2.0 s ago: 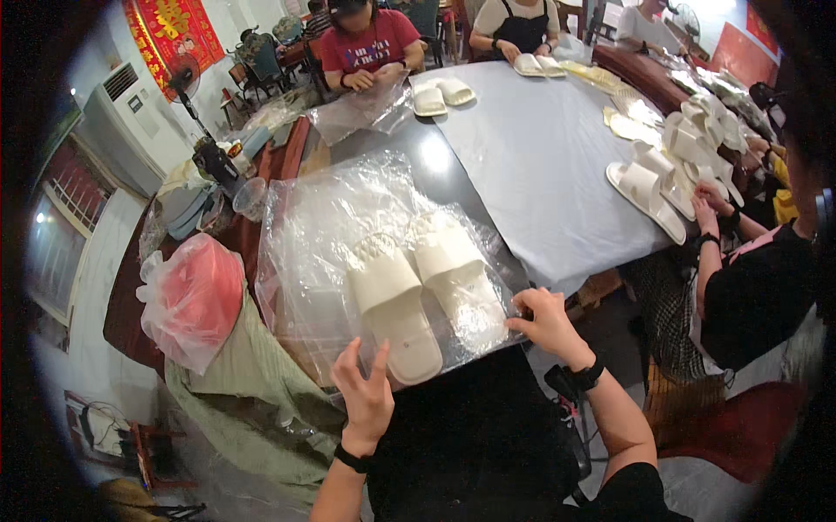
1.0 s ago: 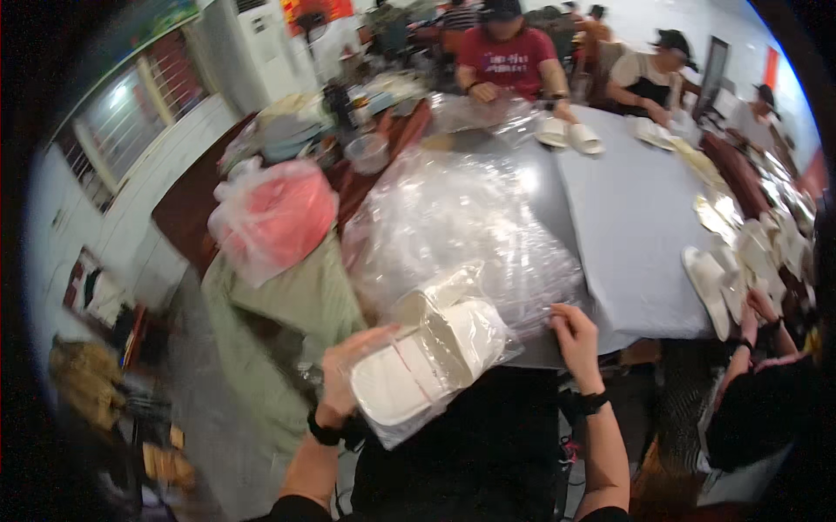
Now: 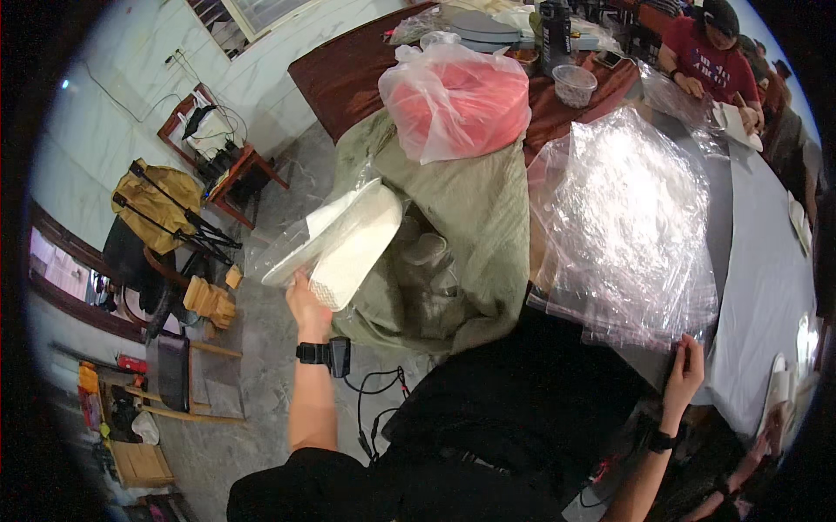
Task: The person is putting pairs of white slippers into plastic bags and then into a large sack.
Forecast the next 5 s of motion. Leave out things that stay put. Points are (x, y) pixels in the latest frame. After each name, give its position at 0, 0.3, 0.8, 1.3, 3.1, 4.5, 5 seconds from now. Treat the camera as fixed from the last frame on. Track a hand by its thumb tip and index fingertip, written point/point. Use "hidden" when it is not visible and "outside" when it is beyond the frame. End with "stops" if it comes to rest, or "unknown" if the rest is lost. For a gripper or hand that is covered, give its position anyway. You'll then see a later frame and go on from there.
bagged pair of white slippers: (340, 241) (372, 281) (402, 238) (397, 247) hidden hidden hidden
left hand: (298, 269)/(309, 261) (337, 278)/(348, 280) (367, 209)/(377, 220) (387, 281)/(392, 270) (410, 274)/(407, 252) (595, 351)/(627, 346) (563, 290)/(581, 277)
right hand: (683, 346)/(684, 337) (683, 348)/(684, 340) (683, 351)/(682, 343) (688, 360)/(687, 348) (668, 374)/(672, 354) (637, 351)/(655, 322) (650, 340)/(658, 326)

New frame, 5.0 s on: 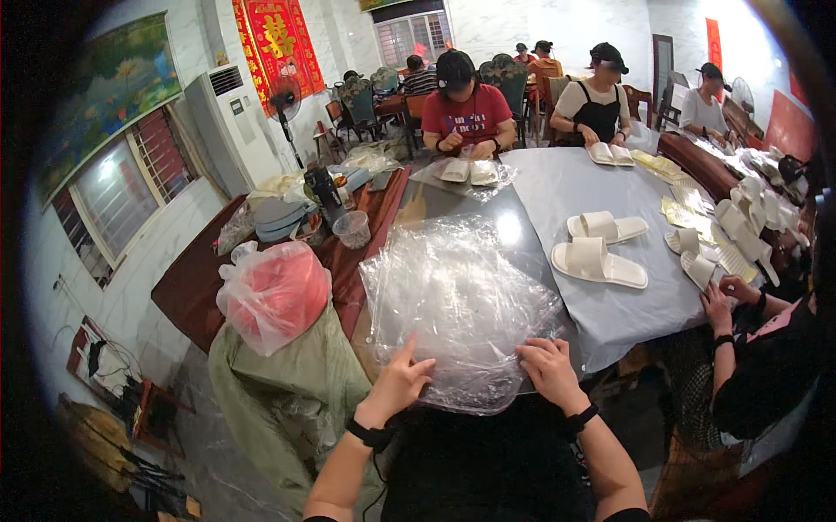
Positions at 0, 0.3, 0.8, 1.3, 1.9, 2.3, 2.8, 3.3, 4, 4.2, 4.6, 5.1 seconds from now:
white slipper: (606, 228) (606, 228) (606, 228) (606, 228) (606, 228) (606, 228) (605, 228) (608, 231) (613, 227) (616, 245) (611, 293) (612, 298)
left hand: (429, 383)/(435, 365) (441, 385)/(440, 367) (432, 375)/(452, 358) (437, 390)/(458, 368) (436, 387)/(456, 363) (443, 381)/(458, 359) (444, 384)/(458, 363) (446, 386)/(462, 368) (445, 383)/(458, 364) stops
right hand: (522, 365)/(519, 351) (527, 361)/(518, 342) (482, 390)/(465, 370) (489, 355)/(488, 323) (511, 391)/(498, 379) (593, 276)/(601, 249) (614, 253)/(604, 228) (619, 251)/(603, 231) (620, 243)/(614, 214) (615, 269)/(614, 241) (605, 321)/(600, 315) (623, 312)/(616, 307)

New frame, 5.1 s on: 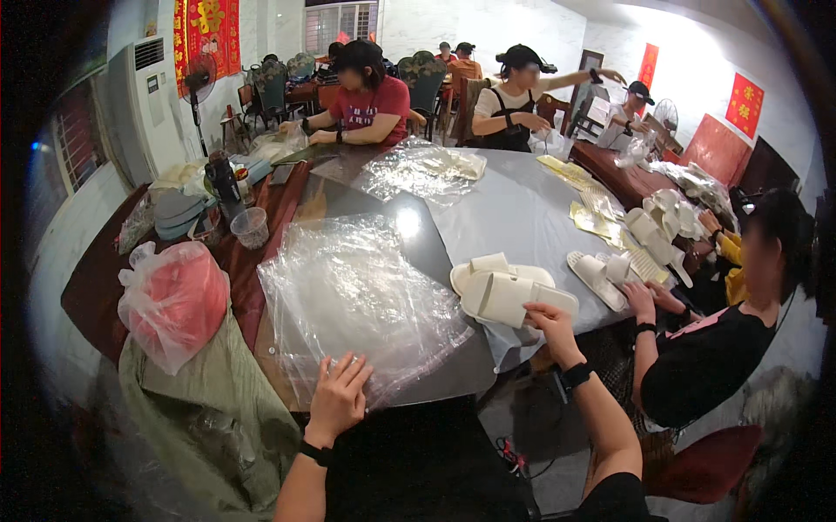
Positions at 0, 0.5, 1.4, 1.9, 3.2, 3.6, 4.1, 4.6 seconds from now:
white slipper: (519, 300) (518, 301) (517, 302) (513, 253) (490, 258) (512, 257) (495, 296) (471, 349)
white slipper: (499, 271) (499, 271) (499, 271) (499, 271) (489, 296) (505, 293) (491, 364) (438, 399)
left hand: (358, 390)/(368, 368) (361, 390)/(369, 369) (361, 392)/(371, 371) (358, 390)/(369, 371) (357, 396)/(366, 375) (369, 392)/(372, 368) (356, 377)/(360, 339) (381, 388)/(391, 349)
right hand: (531, 314)/(523, 309) (517, 307)/(522, 315) (512, 316)/(512, 314) (510, 265)/(511, 266) (501, 287)/(490, 285) (524, 291)/(512, 283) (535, 358)/(515, 342) (471, 392)/(469, 389)

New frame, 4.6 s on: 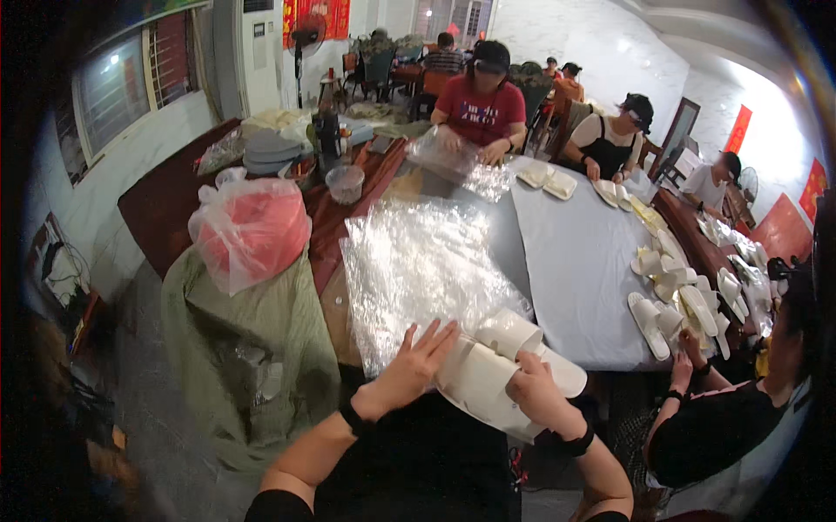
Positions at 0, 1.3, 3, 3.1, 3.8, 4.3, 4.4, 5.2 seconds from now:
white slipper: (529, 350) (500, 275) (479, 300) (479, 300) (486, 306) (484, 309) (476, 310) (186, 346)
white slipper: (486, 386) (452, 277) (430, 309) (430, 309) (436, 312) (425, 306) (418, 306) (243, 398)
clear plastic bag: (431, 287) (457, 296) (453, 322) (452, 323) (449, 314) (441, 315) (435, 316) (196, 371)
left hand: (432, 363)/(456, 329) (443, 385)/(480, 366) (379, 383)/(415, 367) (379, 383)/(414, 367) (391, 357)/(395, 345) (439, 380)/(453, 341) (438, 372)/(446, 334) (167, 403)/(173, 387)
right hand: (512, 391)/(512, 388) (456, 303)/(459, 296) (522, 380)/(506, 363) (521, 380)/(507, 365) (513, 347)/(519, 340) (503, 344)/(506, 342) (490, 357)/(493, 351) (470, 360)/(464, 341)

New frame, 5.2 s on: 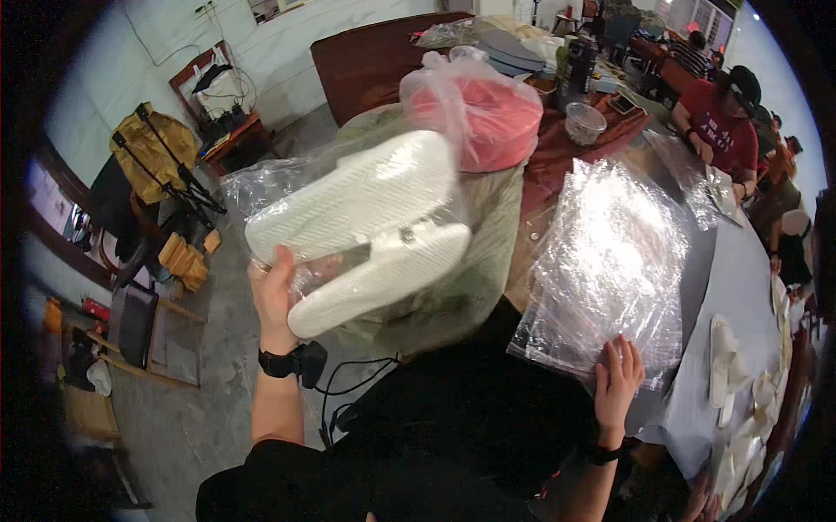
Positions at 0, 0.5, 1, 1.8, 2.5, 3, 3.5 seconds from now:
white slipper: (353, 198) (383, 210) (422, 244) hidden hidden hidden hidden
white slipper: (381, 278) (354, 243) (393, 258) hidden hidden hidden hidden
clear plastic bag: (346, 228) (375, 226) (410, 253) hidden hidden hidden hidden
left hand: (289, 245)/(307, 231) (382, 243)/(380, 231) (442, 285)/(443, 265) (412, 281)/(410, 255) (487, 306)/(510, 299) (551, 336)/(578, 331) (553, 341)/(579, 331)
right hand: (601, 367)/(610, 345) (606, 371)/(613, 350) (615, 376)/(622, 361) (588, 366)/(601, 347) (612, 360)/(616, 352) (669, 380)/(681, 369) (691, 371)/(707, 367)

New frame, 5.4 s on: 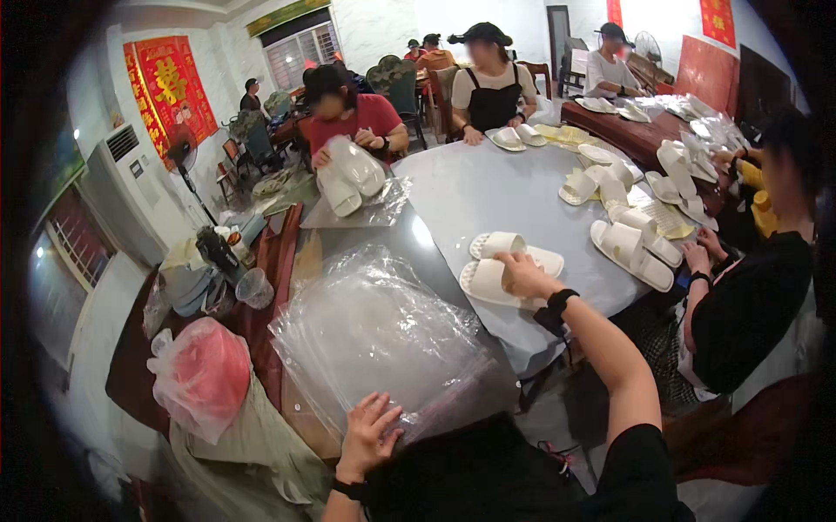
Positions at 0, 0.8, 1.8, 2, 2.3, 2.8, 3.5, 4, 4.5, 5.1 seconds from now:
pair of white textured slippers: (512, 270) (508, 279) (513, 360) (506, 376) (494, 401) (468, 418) (457, 404) (412, 356) (403, 348) (404, 350)
clear plastic bag: (385, 350) (385, 350) (385, 352) (383, 355) (381, 362) (368, 368) (366, 373) (387, 376) (388, 378) (411, 369)
left hand: (399, 432)/(399, 410) (413, 419)/(410, 399) (416, 416)/(401, 390) (411, 414)/(398, 391) (395, 401)/(392, 392) (409, 420)/(413, 407) (431, 436)/(437, 428) (454, 457)/(453, 457) (445, 459)/(442, 438) (398, 445)/(415, 429)
right hand: (512, 291)/(495, 258) (519, 284)/(511, 279) (550, 371)/(532, 358) (546, 385)/(525, 373) (543, 409)/(518, 399) (493, 416)/(486, 413) (472, 412)/(463, 408) (420, 360)/(410, 347) (421, 382)/(413, 351) (555, 373)/(535, 357)

